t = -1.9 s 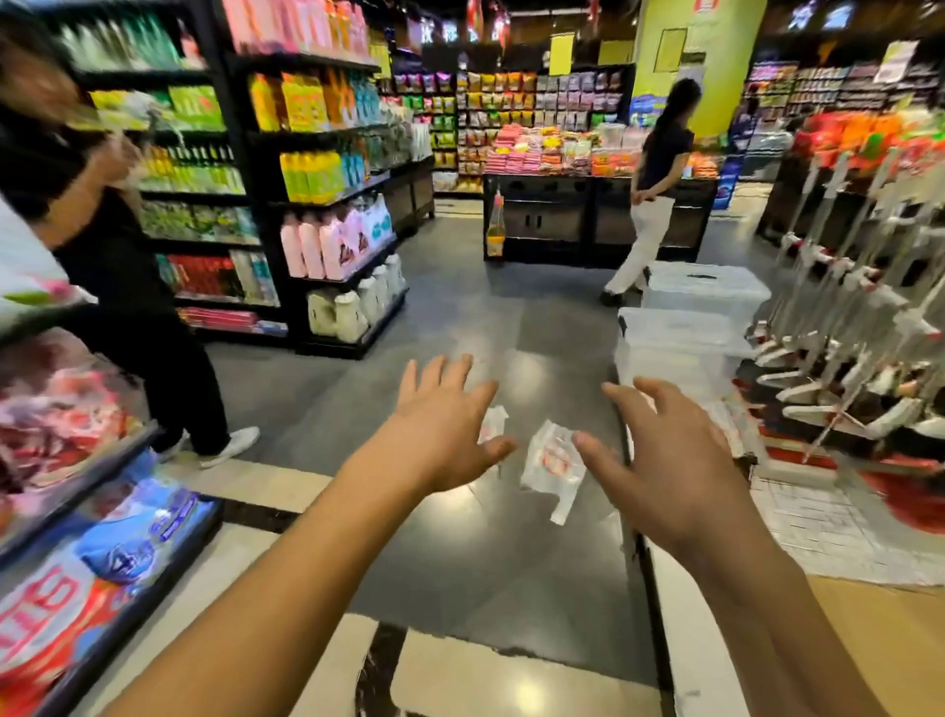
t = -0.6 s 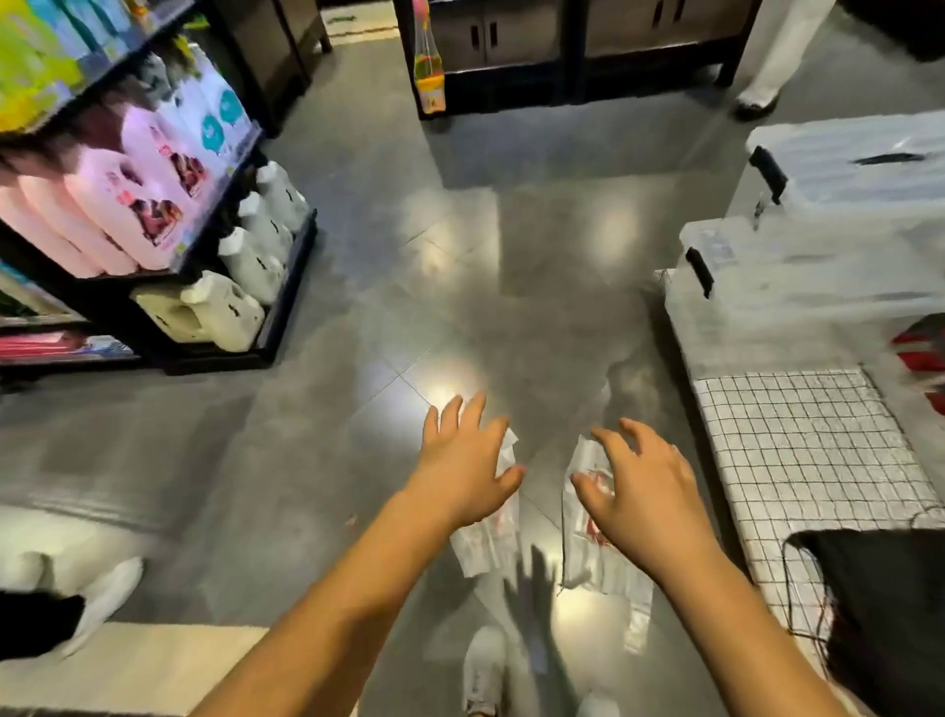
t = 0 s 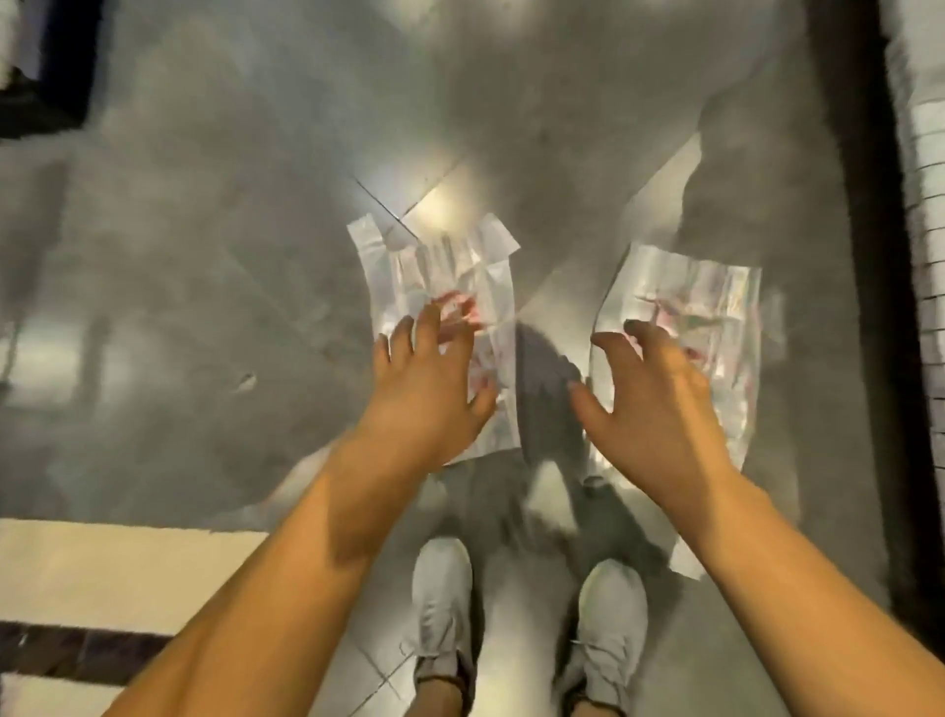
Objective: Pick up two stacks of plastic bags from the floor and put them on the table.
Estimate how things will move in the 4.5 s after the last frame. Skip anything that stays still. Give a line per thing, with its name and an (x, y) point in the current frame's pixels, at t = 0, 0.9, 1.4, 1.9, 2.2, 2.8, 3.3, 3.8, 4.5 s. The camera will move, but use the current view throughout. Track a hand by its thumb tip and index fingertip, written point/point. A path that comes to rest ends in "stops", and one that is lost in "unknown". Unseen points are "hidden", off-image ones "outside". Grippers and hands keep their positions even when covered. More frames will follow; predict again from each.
translucent plastic bag with red logo: (446, 325) (461, 348) (493, 344) (442, 244) hidden hidden hidden hidden hidden
translucent plastic bag with red logo: (691, 355) (679, 368) (679, 375) (646, 328) (873, 180) hidden hidden hidden hidden
left hand: (490, 376)/(470, 317) (402, 361)/(397, 364) (444, 330)/(442, 333) (418, 198)/(425, 202) unknown
right hand: (578, 383)/(601, 346) (575, 378)/(599, 356) (615, 358)/(623, 354) (716, 235)/(744, 242) unknown

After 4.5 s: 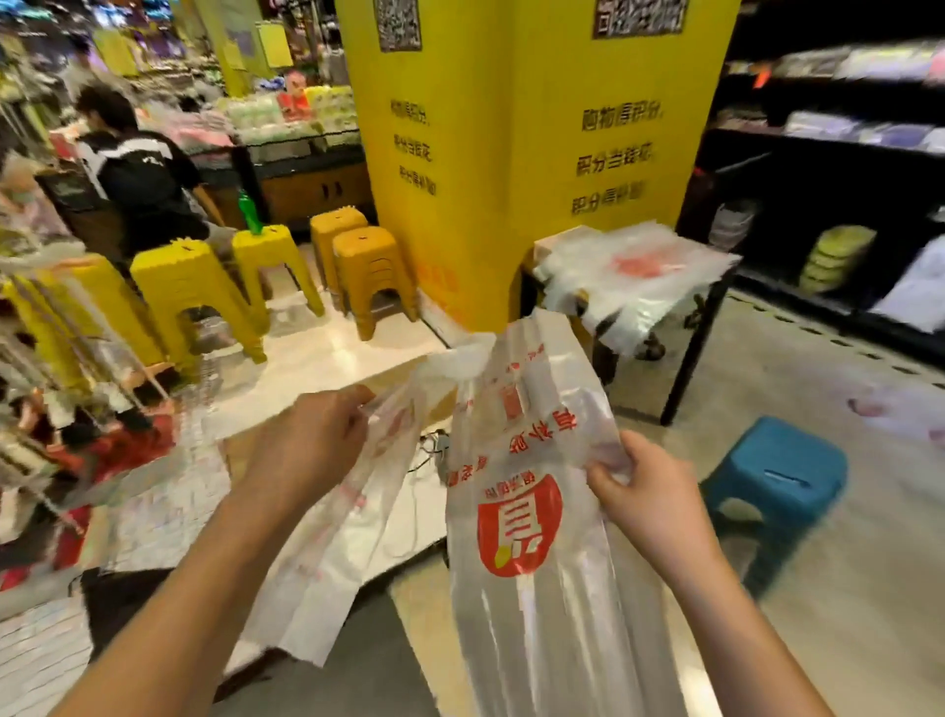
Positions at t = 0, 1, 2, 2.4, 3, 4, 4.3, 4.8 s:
translucent plastic bag with red logo: (362, 485) (639, 242) (676, 217) (677, 206) (658, 249) hidden hidden hidden
translucent plastic bag with red logo: (539, 517) (743, 290) (705, 184) (669, 223) (644, 277) (644, 291) stops
left hand: (373, 407)/(387, 394) (646, 209)/(652, 208) (669, 187)/(675, 178) (653, 176)/(662, 179) (606, 234)/(603, 238) (634, 211)/(619, 203) (685, 190)/(674, 179) (859, 199)/(854, 188)
right hand: (595, 456)/(595, 438) (767, 224)/(769, 225) (701, 155)/(680, 172) (680, 175)/(677, 172) (638, 213)/(636, 217) (644, 215)/(637, 208) (701, 192)/(703, 185) (875, 203)/(885, 194)

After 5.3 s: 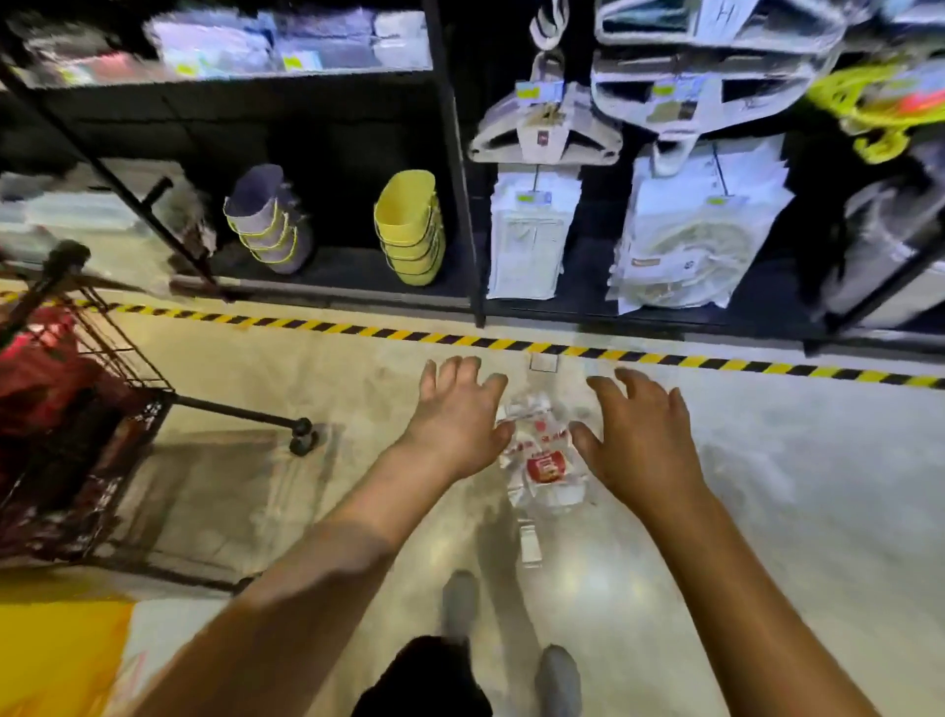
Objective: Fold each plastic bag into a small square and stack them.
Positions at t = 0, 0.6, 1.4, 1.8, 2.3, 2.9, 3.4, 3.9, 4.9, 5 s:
translucent plastic bag with red logo: (542, 455) (542, 455) (533, 452) (541, 426) (526, 344) (445, 166) (331, 272) outside hidden hidden
translucent plastic bag with red logo: hidden (624, 395) (629, 442) (629, 438) (601, 367) (571, 199) (476, 169) (179, 578) hidden hidden
left hand: (514, 417)/(500, 370) (537, 410)/(528, 387) (509, 455)/(499, 458) (518, 422)/(515, 423) (510, 333)/(512, 327) (439, 164)/(431, 163) (311, 225)/(307, 225) outside unknown
right hand: (572, 417)/(591, 372) (583, 409)/(593, 396) (593, 454)/(603, 442) (603, 445)/(606, 447) (600, 370)/(605, 349) (563, 207)/(577, 149) (456, 240)/(458, 163) (215, 655)/(133, 512) unknown

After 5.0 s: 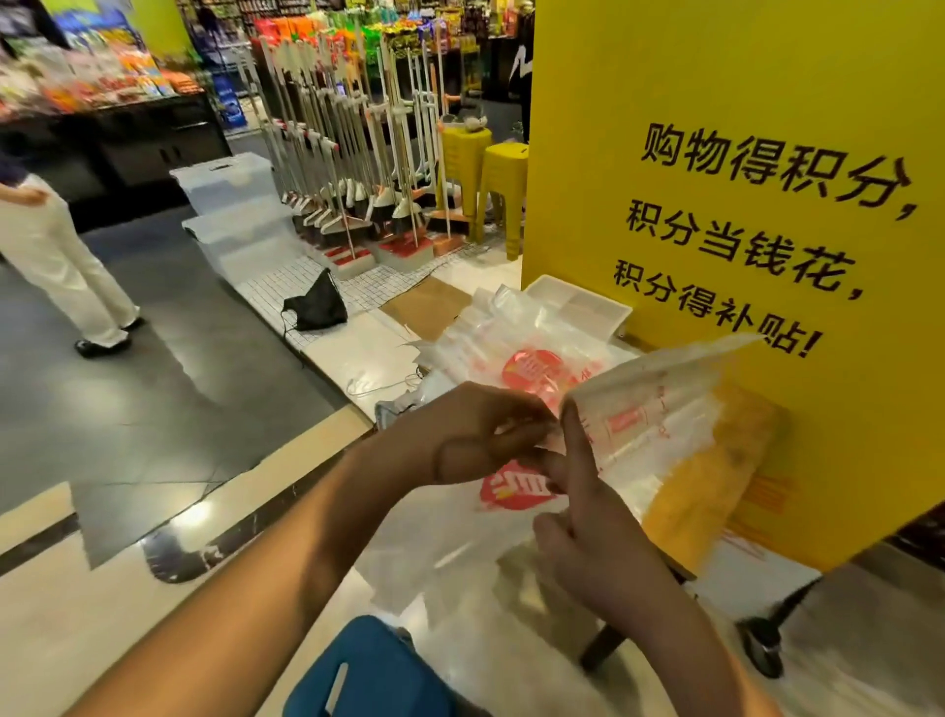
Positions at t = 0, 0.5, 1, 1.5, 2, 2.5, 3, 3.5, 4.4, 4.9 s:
translucent plastic bag with red logo: (480, 503) (515, 464) (609, 448) (587, 395) (556, 388) hidden hidden hidden hidden hidden
translucent plastic bag with red logo: (620, 414) (549, 448) (612, 442) (590, 389) (560, 385) (562, 370) (556, 388) (547, 395) (514, 395) (521, 394)
left hand: (543, 426)/(552, 423) (505, 400)/(548, 389) (485, 343)/(485, 342) (512, 276)/(529, 275) (519, 304)/(536, 303) (533, 335)/(539, 325) (520, 382)/(531, 357) (519, 387)/(533, 361) (471, 381)/(478, 387) (479, 365)/(481, 368)
right hand: (533, 511)/(573, 392) (588, 421)/(590, 338) (662, 371)/(655, 377) (662, 339)/(665, 343) (640, 353)/(635, 351) (585, 370)/(599, 365) (566, 401)/(602, 390) (553, 409)/(598, 397) (534, 420)/(544, 434) (552, 422)/(560, 430)

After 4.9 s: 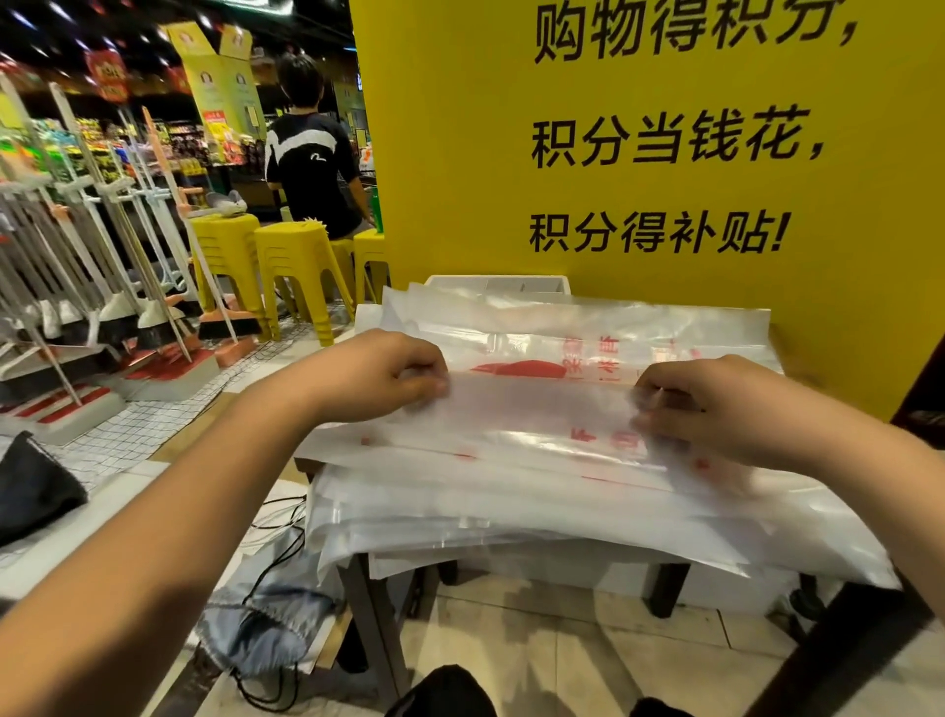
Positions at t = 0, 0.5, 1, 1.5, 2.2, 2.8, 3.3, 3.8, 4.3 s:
translucent plastic bag with red logo: (554, 396) (542, 394) (542, 394) (532, 409) (542, 401) (570, 402) (552, 401) (545, 400) (551, 392)
left hand: (444, 384)/(447, 391) (370, 363)/(382, 358) (376, 351)/(377, 364) (397, 460)/(419, 412) (478, 441)/(496, 401) (464, 447)/(461, 403) (456, 418)/(468, 407) (399, 358)/(373, 318) (461, 402)/(455, 412)
right hand: (637, 417)/(661, 422) (681, 423)/(684, 424) (672, 393)/(669, 388) (649, 449)/(630, 386) (575, 444)/(553, 422) (658, 473)/(662, 404) (636, 435)/(623, 431) (634, 427)/(651, 444) (641, 402)/(654, 421)

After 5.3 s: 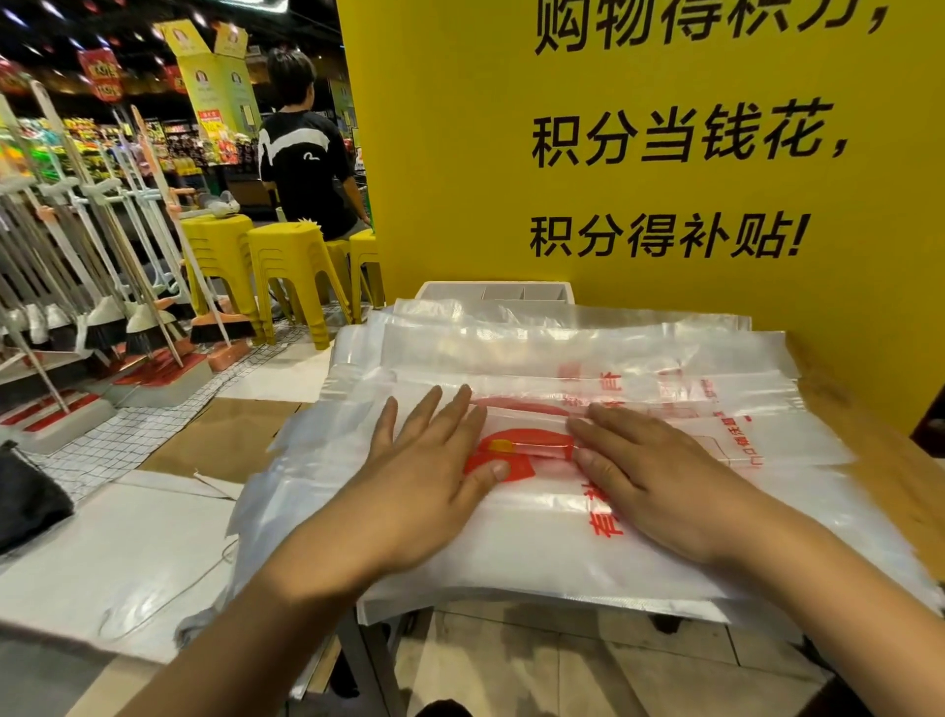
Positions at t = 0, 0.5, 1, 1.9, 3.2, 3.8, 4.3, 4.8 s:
translucent plastic bag with red logo: (549, 421) (554, 427) (562, 425) (550, 440) (555, 433) (569, 439) (567, 429) (566, 387)
left hand: (503, 460)/(495, 398) (471, 611)/(560, 500) (497, 522)/(543, 454) (477, 468)/(502, 443) (460, 421)/(486, 399) (486, 451)/(489, 408) (473, 442)/(496, 409) (480, 374)/(481, 361)
right hand: (583, 452)/(563, 410) (583, 450)/(582, 409) (589, 434)/(575, 425) (612, 484)/(593, 452) (628, 452)/(589, 415) (676, 482)/(660, 423) (660, 455)/(628, 422) (627, 388)/(633, 368)

